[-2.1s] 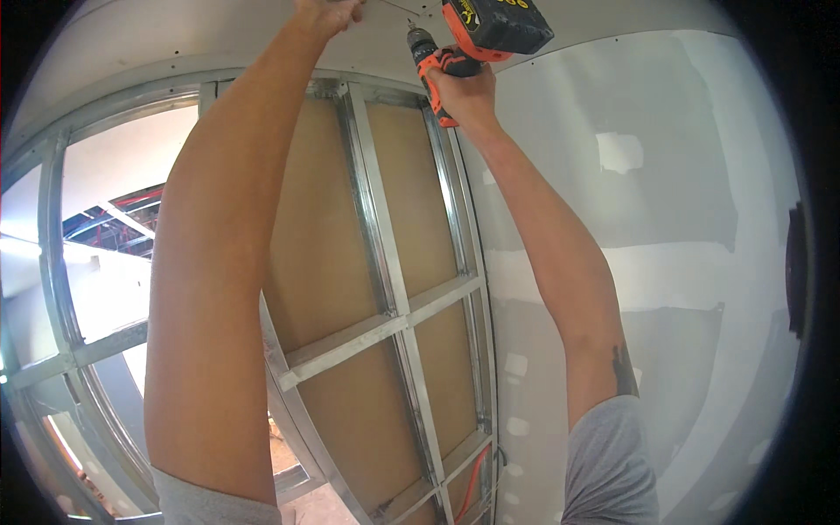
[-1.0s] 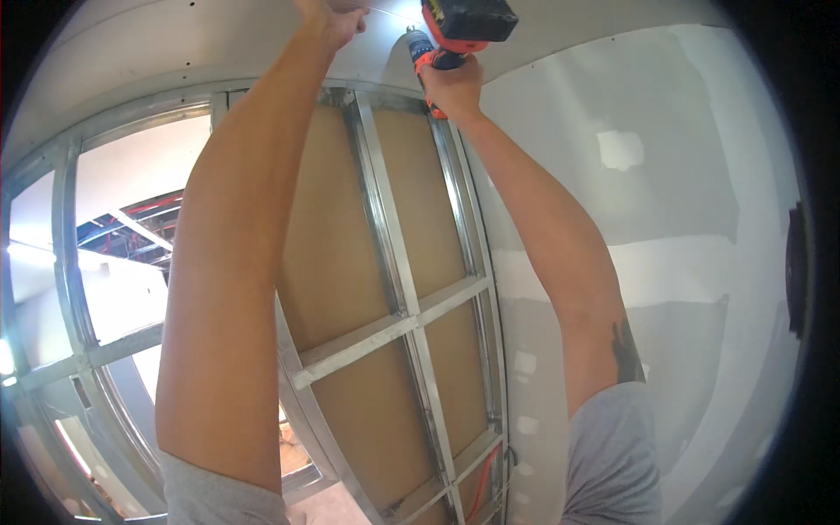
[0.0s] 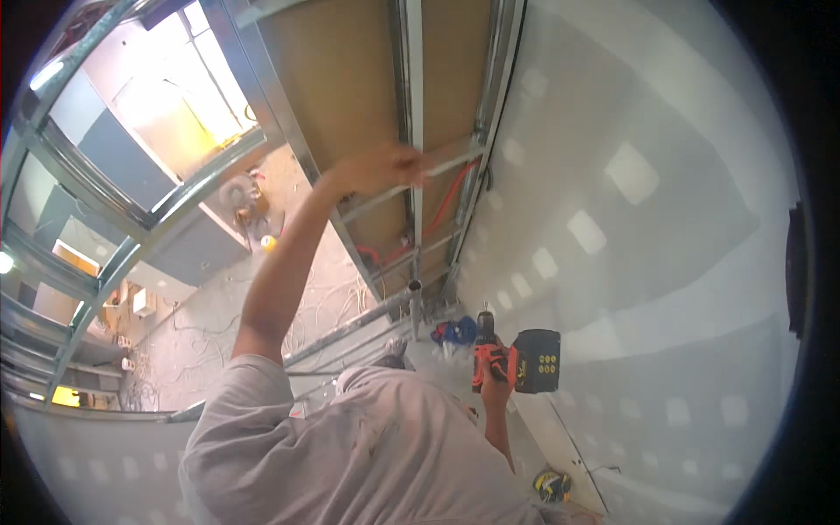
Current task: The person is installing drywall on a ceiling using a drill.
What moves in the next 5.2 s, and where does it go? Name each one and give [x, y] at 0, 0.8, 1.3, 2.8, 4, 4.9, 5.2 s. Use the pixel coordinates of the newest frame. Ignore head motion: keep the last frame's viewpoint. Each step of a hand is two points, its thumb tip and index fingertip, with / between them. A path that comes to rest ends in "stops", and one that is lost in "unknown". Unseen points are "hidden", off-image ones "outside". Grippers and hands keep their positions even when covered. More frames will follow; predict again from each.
red and black cordless drill: [509, 362] [506, 384] [493, 349] [518, 52] hidden hidden hidden
left hand: [419, 179]/[426, 170] [353, 207]/[352, 200] [358, 192]/[355, 186] outside unknown
right hand: [482, 360]/[494, 345] [479, 398]/[483, 400] [469, 359]/[474, 356] [429, 33]/[460, 16] unknown

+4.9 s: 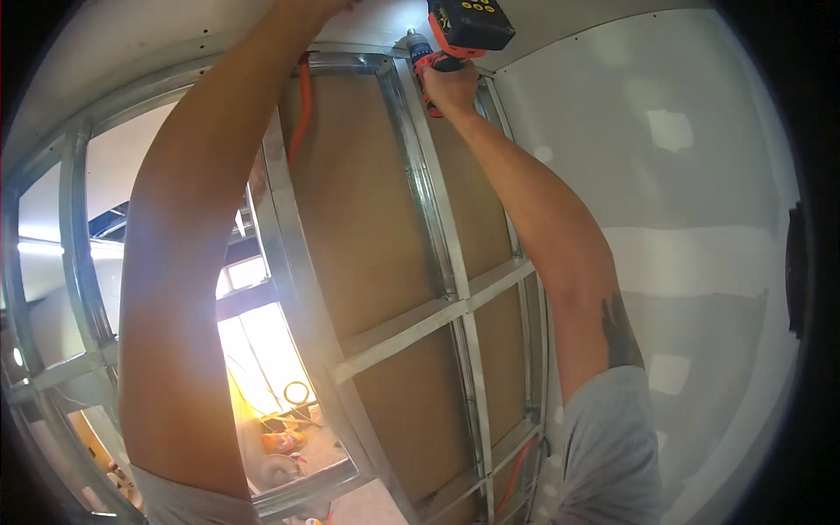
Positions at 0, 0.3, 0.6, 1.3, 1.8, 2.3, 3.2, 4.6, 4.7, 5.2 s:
red and black cordless drill: [450, 52] [457, 66] [587, 388] hidden hidden outside outside outside outside hidden
left hand: outside outside [326, 53]/[369, 81] [426, 500]/[423, 494] [435, 493]/[431, 489] [443, 498]/[443, 490] outside unknown
right hand: [427, 62]/[440, 60] [429, 82]/[441, 83] [530, 387]/[543, 372] outside outside outside outside outside outside unknown

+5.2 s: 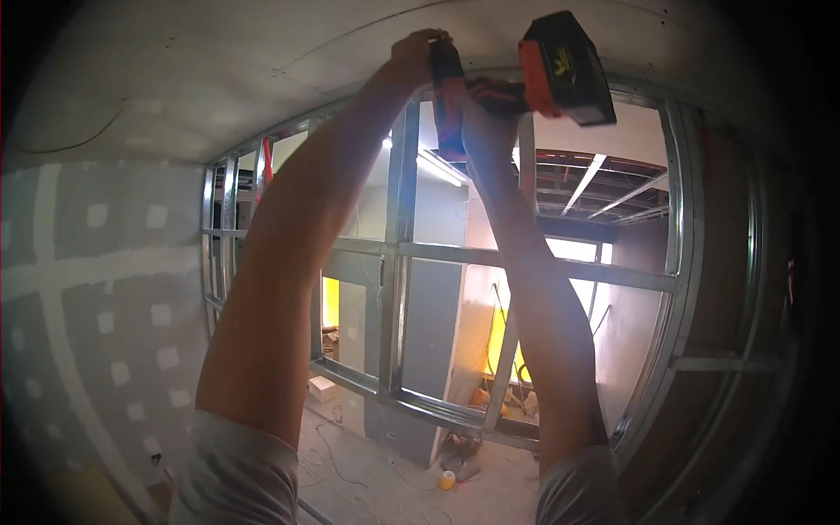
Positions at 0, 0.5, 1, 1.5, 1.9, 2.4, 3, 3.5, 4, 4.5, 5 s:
red and black cordless drill: [505, 94] [508, 72] [520, 78] [485, 58] [497, 62] outside outside outside outside outside outside
left hand: [441, 40]/[444, 39] [441, 18]/[450, 18] [449, 46]/[461, 79] [449, 81]/[461, 84] [448, 87]/[470, 108] outside outside outside outside outside outside
right hand: [454, 86]/[468, 93] [460, 68]/[476, 66] [478, 72]/[493, 75] [448, 62]/[477, 62] [463, 70]/[484, 73] outside outside outside outside outside outside

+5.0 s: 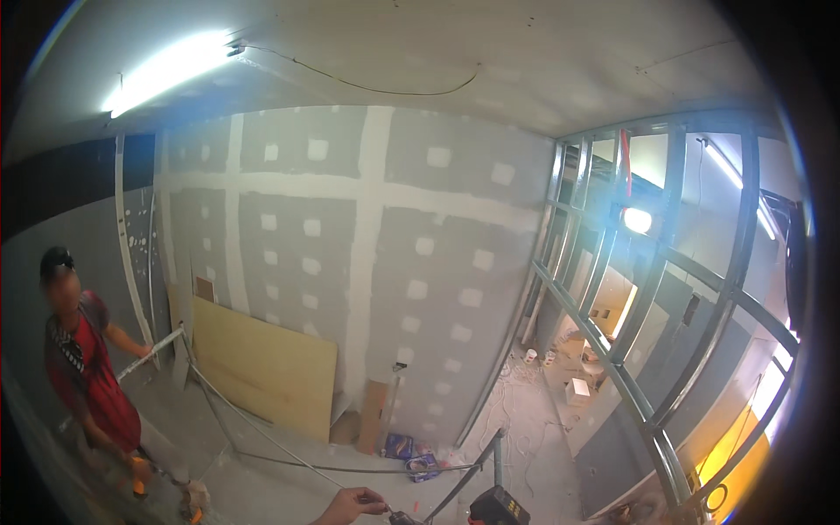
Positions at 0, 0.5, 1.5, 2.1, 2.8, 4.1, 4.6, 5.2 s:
red and black cordless drill: [483, 513] [471, 517] hidden hidden hidden [328, 522] outside outside

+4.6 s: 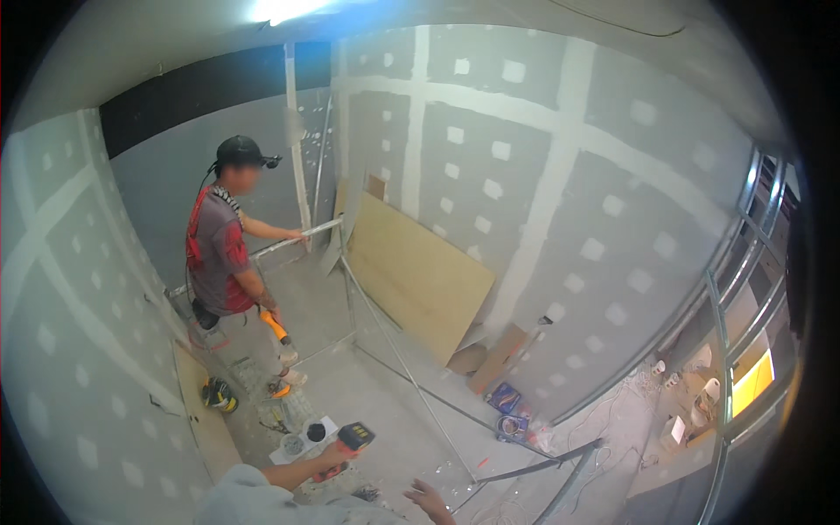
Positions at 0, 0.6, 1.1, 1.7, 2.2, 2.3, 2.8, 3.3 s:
red and black cordless drill: [341, 450] [303, 489] [308, 501] [288, 500] [319, 476] [310, 471] [307, 469] [304, 465]
left hand: [356, 458]/[354, 450] [323, 490]/[321, 484] [324, 504]/[320, 501] [295, 504]/[294, 495] [329, 480]/[322, 471] [320, 476]/[312, 467] [322, 470]/[315, 463] [341, 473]/[340, 465]
right hand: [403, 495]/[417, 480] outside outside outside [605, 517]/[612, 516] [599, 518]/outside [618, 520]/[627, 524] [601, 499]/[611, 512]

